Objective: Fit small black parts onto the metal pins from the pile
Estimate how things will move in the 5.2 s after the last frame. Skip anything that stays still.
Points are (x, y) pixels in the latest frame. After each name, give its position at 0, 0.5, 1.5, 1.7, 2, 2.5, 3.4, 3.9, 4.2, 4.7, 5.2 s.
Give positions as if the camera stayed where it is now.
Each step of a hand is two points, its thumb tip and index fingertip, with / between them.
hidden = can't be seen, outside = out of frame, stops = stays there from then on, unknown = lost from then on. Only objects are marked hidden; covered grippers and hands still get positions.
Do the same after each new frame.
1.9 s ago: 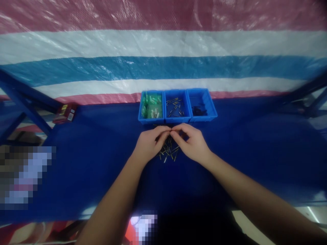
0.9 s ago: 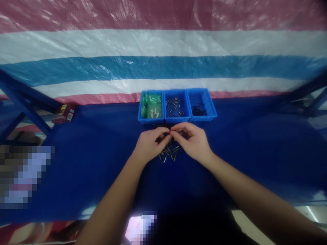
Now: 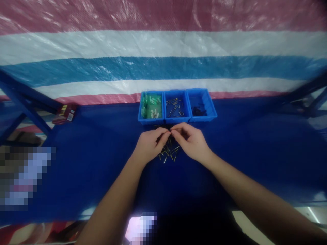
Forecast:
right hand: (173, 131)/(172, 132) (193, 114)/(192, 111) (176, 131)/(175, 123) (175, 132)/(173, 121) (171, 136)/(170, 125) (173, 133)/(171, 130) stops

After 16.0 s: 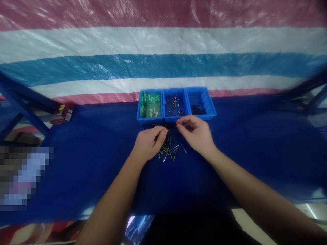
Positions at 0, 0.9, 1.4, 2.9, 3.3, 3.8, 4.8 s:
right hand: (179, 125)/(178, 123) (177, 136)/(171, 134) (177, 134)/(173, 128) (172, 132)/(170, 130) stops

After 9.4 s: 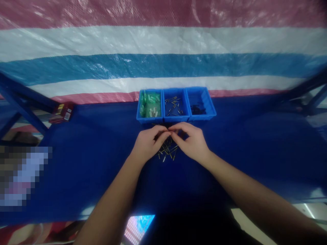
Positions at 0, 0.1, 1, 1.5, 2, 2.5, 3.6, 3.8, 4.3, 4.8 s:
right hand: (172, 133)/(169, 130) (173, 132)/(170, 126) (171, 130)/(172, 131) (171, 132)/(169, 128) (173, 129)/(172, 135) (171, 133)/(168, 133) (172, 132)/(170, 132) (172, 131)/(170, 134) (171, 134)/(168, 129) (172, 130)/(174, 139)

